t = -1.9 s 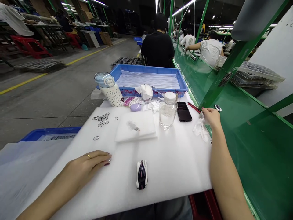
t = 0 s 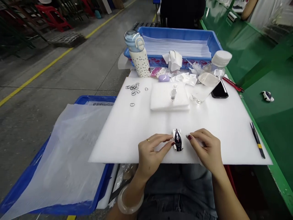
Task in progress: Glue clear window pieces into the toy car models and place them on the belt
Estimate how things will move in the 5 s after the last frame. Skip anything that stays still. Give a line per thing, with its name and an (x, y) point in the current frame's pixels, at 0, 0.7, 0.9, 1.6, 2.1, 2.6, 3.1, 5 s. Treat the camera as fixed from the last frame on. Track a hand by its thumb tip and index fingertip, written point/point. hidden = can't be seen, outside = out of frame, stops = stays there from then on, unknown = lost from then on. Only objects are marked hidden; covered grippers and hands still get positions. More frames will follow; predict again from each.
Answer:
white wiping cloth: (189, 136) (187, 140) (188, 140) (188, 144) (187, 143) (213, 126) (222, 123) (222, 123)
left hand: (174, 142)/(175, 138) (175, 142)/(177, 136) (176, 143)/(178, 137) (178, 142)/(179, 131) (176, 141)/(179, 131) (175, 140)/(180, 133) stops
right hand: (191, 137)/(188, 138) (184, 140)/(183, 141) (183, 139)/(183, 141) (190, 147)/(185, 144) (188, 147)/(183, 144) (199, 137)/(200, 126) (184, 146)/(180, 137) unknown

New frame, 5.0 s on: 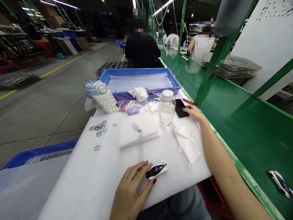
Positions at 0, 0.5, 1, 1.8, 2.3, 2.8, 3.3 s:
white and black toy car: (156, 170) (156, 170) (153, 168) (166, 180) (167, 174) stops
clear glue syringe: (137, 128) (137, 128) (137, 128) (142, 121) (190, 152) (184, 162) (184, 165)
left hand: (151, 176)/(152, 164) (150, 177)/(150, 163) (151, 176)/(152, 166) (164, 186)/(168, 168) (170, 179)/(167, 165) stops

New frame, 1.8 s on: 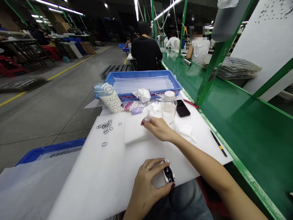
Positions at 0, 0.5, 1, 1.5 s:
white and black toy car: (168, 174) (169, 168) stops
clear glue syringe: (147, 119) (190, 146) (185, 155) (185, 157)
left hand: (167, 180)/(170, 163) (172, 173)/(169, 160) stops
right hand: (142, 125)/(142, 128) (181, 146)/(178, 150) (184, 145)/(187, 163) (190, 139)/(185, 166)

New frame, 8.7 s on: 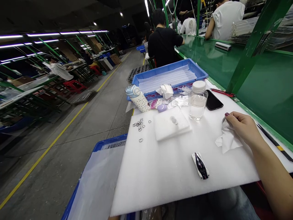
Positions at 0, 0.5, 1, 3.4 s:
white wiping cloth: (228, 137) (229, 137) (229, 133) (242, 125)
right hand: (224, 115)/(229, 124) (223, 116)/(226, 124) (232, 112)/(236, 120) (248, 107)/(249, 110)

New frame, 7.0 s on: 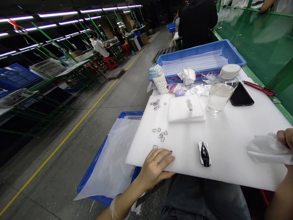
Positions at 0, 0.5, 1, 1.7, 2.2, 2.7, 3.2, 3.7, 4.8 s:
white wiping cloth: hidden hidden (264, 150) (267, 162) (259, 63) (227, 75) outside outside (233, 154)
clear bottle with white cap: (222, 90) (222, 90) (222, 90) (222, 90) (222, 90) (219, 92) outside (271, 76) (223, 86)
black-rimmed clear window piece: (155, 147) (155, 147) (155, 147) (156, 148) (156, 148) (155, 149) (155, 148) (174, 149) (195, 151)
left hand: (176, 169)/(174, 158) (177, 170)/(174, 158) (177, 176)/(174, 159) (155, 149)/(158, 146) (154, 149)/(158, 146) (153, 147)/(158, 146) (154, 147)/(158, 147) (173, 149)/(176, 148) (188, 149)/(191, 149)

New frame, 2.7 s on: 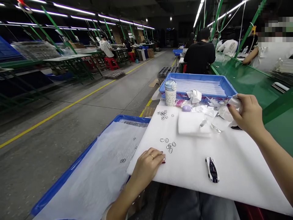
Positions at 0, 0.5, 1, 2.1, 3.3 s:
white wiping cloth: (234, 105) (280, 113) (280, 125) (247, 168) (228, 171)
clear bottle with white cap: (225, 116) (275, 94) (264, 112) (232, 112) (232, 112)
black-rimmed clear window piece: (164, 159) (165, 158) (190, 161) (211, 164) (216, 169)
left hand: (162, 158)/(166, 156) (164, 157)/(167, 158) (189, 161)/(191, 160) (206, 161)/(205, 162) (212, 171)/(215, 169)
right hand: (231, 105)/(235, 96) outside/(288, 101) outside (233, 160)/(233, 169) (225, 170)/(221, 168)

